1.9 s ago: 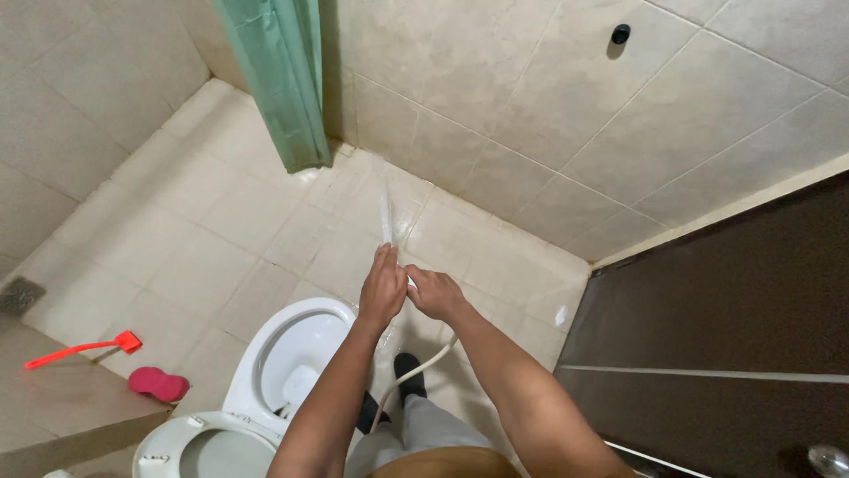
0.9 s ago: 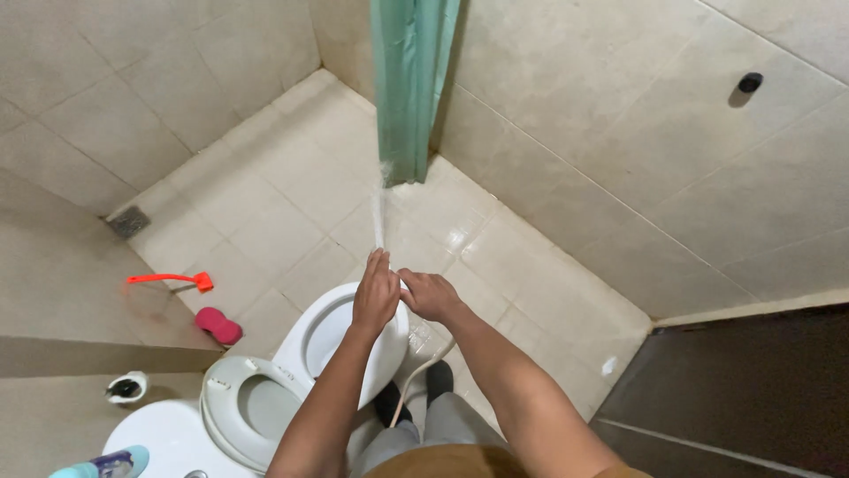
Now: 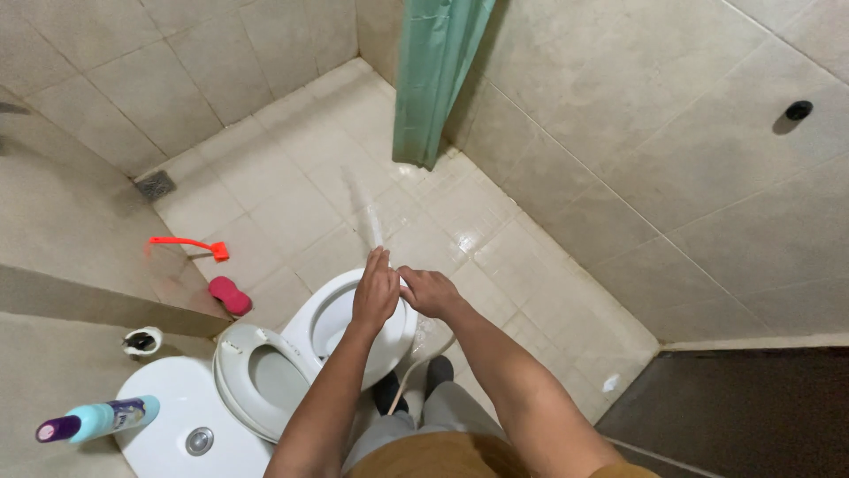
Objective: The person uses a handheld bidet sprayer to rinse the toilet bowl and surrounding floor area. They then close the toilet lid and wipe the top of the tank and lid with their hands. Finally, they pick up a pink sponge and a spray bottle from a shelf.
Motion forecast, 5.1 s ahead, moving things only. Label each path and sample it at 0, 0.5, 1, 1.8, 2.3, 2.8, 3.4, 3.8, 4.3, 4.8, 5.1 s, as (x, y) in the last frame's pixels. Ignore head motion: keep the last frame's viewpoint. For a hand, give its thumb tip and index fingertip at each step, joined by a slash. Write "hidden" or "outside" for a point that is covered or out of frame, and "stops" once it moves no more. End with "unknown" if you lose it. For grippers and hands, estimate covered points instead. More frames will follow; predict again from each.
white handheld bidet sprayer with hose: (403, 283) (418, 284) (381, 283) (325, 291) (338, 286) (201, 330) (28, 384) (36, 332) (49, 284) (7, 315) (26, 291)
left hand: (393, 270)/(385, 251) (408, 270)/(401, 254) (370, 271)/(361, 254) (308, 284)/(298, 266) (321, 280)/(313, 261) (178, 335)/(153, 314) outside (2, 348)/outside (15, 298)/outside outside outside
right hand: (396, 287)/(402, 276) (411, 288)/(416, 277) (375, 288)/(379, 275) (318, 300)/(325, 285) (335, 296)/(339, 279) (208, 345)/(210, 323) (61, 398)/(69, 364) (72, 349)/(57, 318) (80, 304)/(83, 275) (43, 334)/(37, 300) (59, 308)/(50, 279)

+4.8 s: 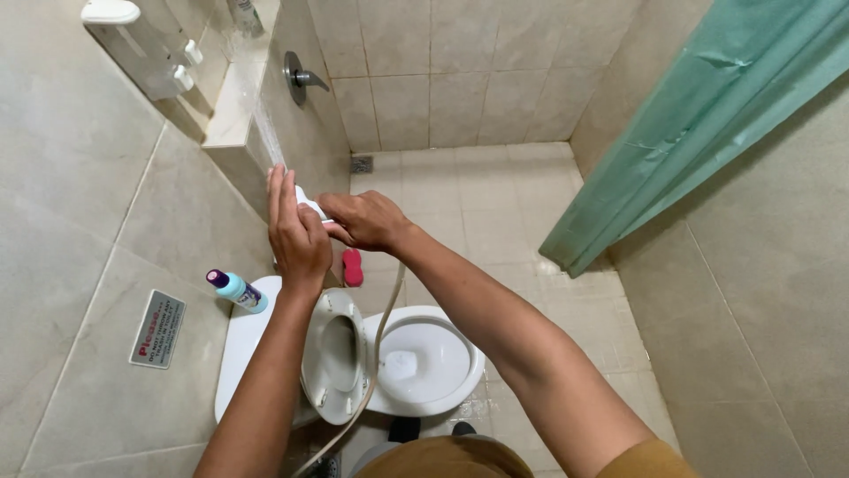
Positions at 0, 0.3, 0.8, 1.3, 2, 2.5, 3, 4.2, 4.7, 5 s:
white handheld bidet sprayer with hose: (312, 207) (329, 200) (345, 197) (303, 220) (365, 231) (307, 272) (361, 265) (340, 295) (394, 285) (373, 298)
left hand: (300, 206)/(290, 172) (315, 198)/(308, 161) (331, 195)/(324, 160) (289, 220)/(278, 187) (354, 231)/(347, 202) (297, 275)/(289, 250) (351, 263)/(342, 240) (332, 295)/(323, 276) (386, 282)/(380, 264) (364, 295)/(356, 277)
right hand: (317, 229)/(323, 207) (333, 220)/(337, 199) (346, 217)/(349, 199) (309, 239)/(310, 217) (364, 249)/(368, 231) (314, 291)/(320, 271) (361, 282)/(367, 265) (343, 310)/(355, 297) (393, 298)/(405, 288) (373, 310)/(383, 299)

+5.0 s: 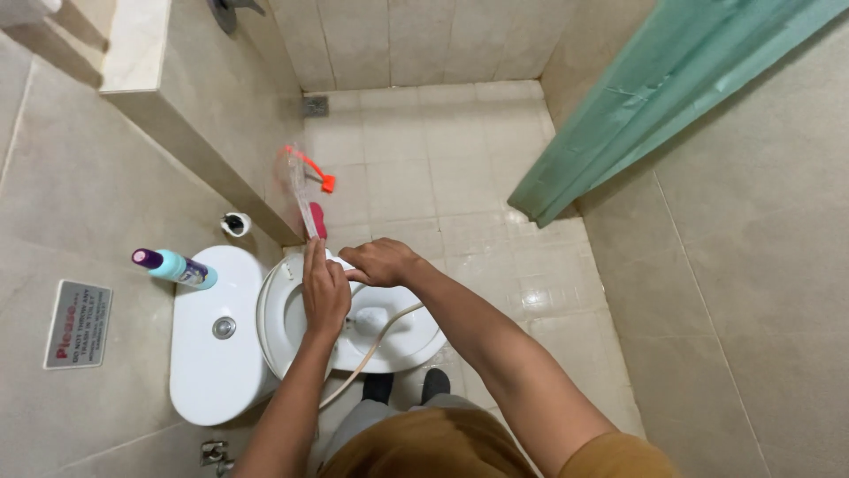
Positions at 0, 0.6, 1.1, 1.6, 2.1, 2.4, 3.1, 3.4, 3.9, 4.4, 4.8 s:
white handheld bidet sprayer with hose: (340, 263) (328, 276) (375, 262) (343, 276) (353, 274) (383, 263) (410, 321) (400, 335) (384, 337) (401, 334) (448, 329)
left hand: (329, 260)/(320, 239) (319, 274)/(308, 256) (367, 260)/(359, 242) (334, 275)/(323, 257) (343, 276)/(336, 258) (370, 258)/(367, 244) (398, 309)/(397, 311) (385, 327)/(381, 322) (369, 332)/(359, 322) (385, 326)/(377, 315) (436, 318)/(430, 308)
right hand: (340, 276)/(351, 262) (330, 291)/(337, 273) (375, 275)/(383, 263) (344, 289)/(350, 276) (355, 291)/(359, 277) (381, 274)/(379, 266) (411, 327)/(405, 333) (399, 341)/(394, 346) (383, 343)/(375, 337) (397, 337)/(393, 332) (445, 333)/(440, 323)

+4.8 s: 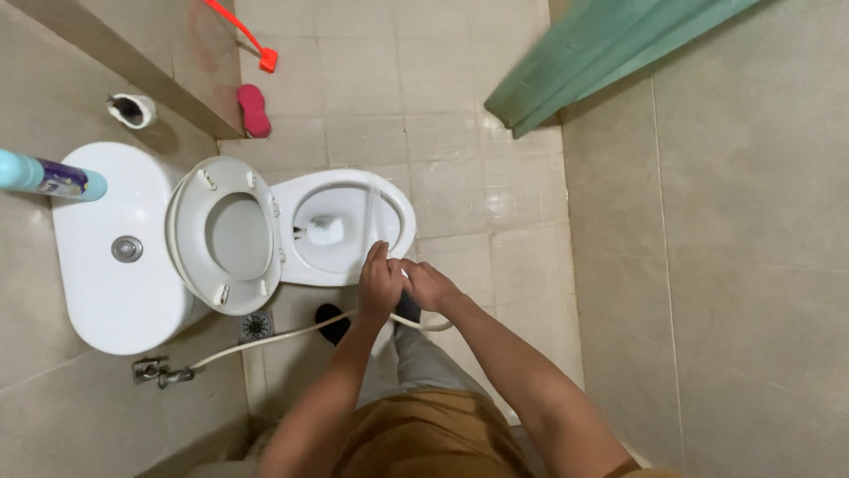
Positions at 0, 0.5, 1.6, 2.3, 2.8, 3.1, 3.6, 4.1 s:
white handheld bidet sprayer with hose: (403, 272) (419, 280) (385, 296) (343, 305) (329, 302) (332, 297) (363, 286) (398, 283)
left hand: (390, 258)/(384, 244) (408, 265)/(403, 254) (373, 284)/(370, 281) (330, 297)/(327, 293) (312, 296)/(305, 285) (314, 293)/(307, 281) (347, 279)/(340, 264) (383, 273)/(378, 260)
right hand: (399, 277)/(394, 264) (415, 282)/(411, 269) (379, 299)/(382, 304) (342, 313)/(342, 308) (329, 309)/(325, 302) (331, 306)/(332, 298) (358, 294)/(359, 282) (395, 290)/(392, 277)

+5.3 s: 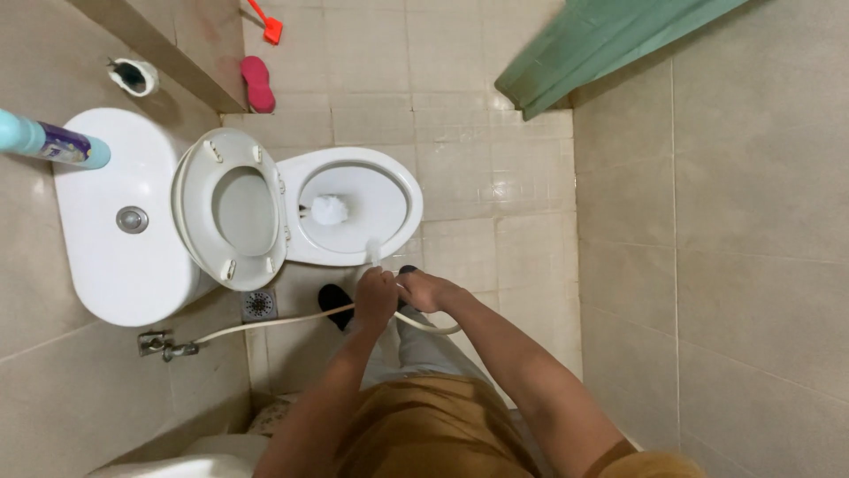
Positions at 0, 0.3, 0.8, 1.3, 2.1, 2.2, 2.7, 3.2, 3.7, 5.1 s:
white handheld bidet sprayer with hose: (397, 287) (377, 290) (329, 300) (329, 279) (385, 266) (394, 266) (430, 268) (398, 274) (374, 274) (345, 211)
left hand: (384, 273)/(381, 271) (368, 285)/(364, 285) (316, 293)/(313, 295) (314, 274)/(301, 261) (369, 254)/(361, 240) (379, 253)/(373, 239) (419, 253)/(411, 241) (390, 251)/(383, 237) (364, 235)/(364, 242) (335, 246)/(335, 225)
right hand: (396, 288)/(397, 291) (375, 294)/(372, 293) (330, 310)/(325, 302) (328, 293)/(326, 285) (377, 271)/(376, 263) (388, 270)/(389, 264) (427, 272)/(421, 263) (392, 285)/(385, 262) (368, 284)/(375, 274) (325, 222)/(331, 226)

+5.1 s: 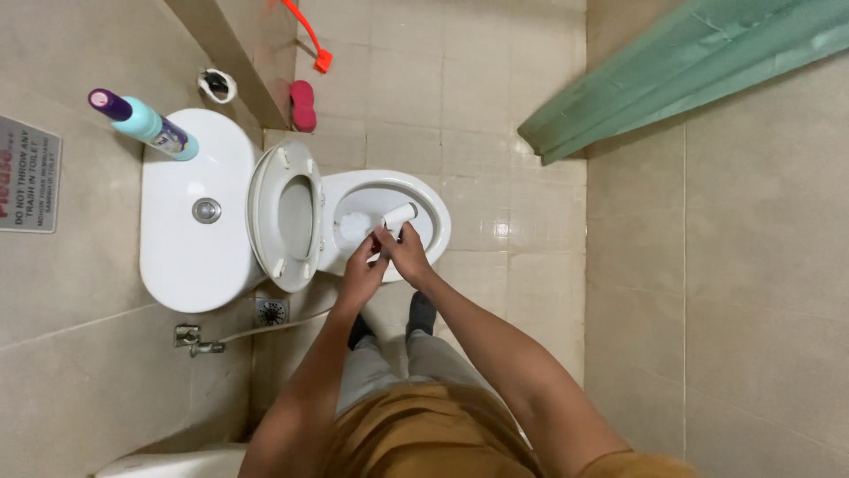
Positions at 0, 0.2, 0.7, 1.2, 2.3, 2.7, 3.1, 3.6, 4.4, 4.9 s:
white handheld bidet sprayer with hose: (394, 220) (377, 228) (344, 244) (297, 305) (210, 382) (221, 369) (238, 360) (232, 367) (233, 357) (186, 379)
left hand: (382, 252)/(381, 233) (375, 250)/(370, 239) (354, 258)/(337, 245) (312, 304)/(267, 295) (232, 374)/(214, 376) (238, 367)/(217, 370) (240, 360)/(223, 364) (257, 353)/(245, 358) (260, 346)/(257, 355) (264, 359)/(239, 366)
right hand: (377, 229)/(380, 233) (361, 237)/(366, 238) (343, 260)/(334, 234) (306, 311)/(298, 293) (235, 379)/(218, 374) (242, 369)/(231, 353) (279, 356)/(258, 343) (253, 368)/(231, 353) (248, 366)/(228, 336) (248, 379)/(226, 350)

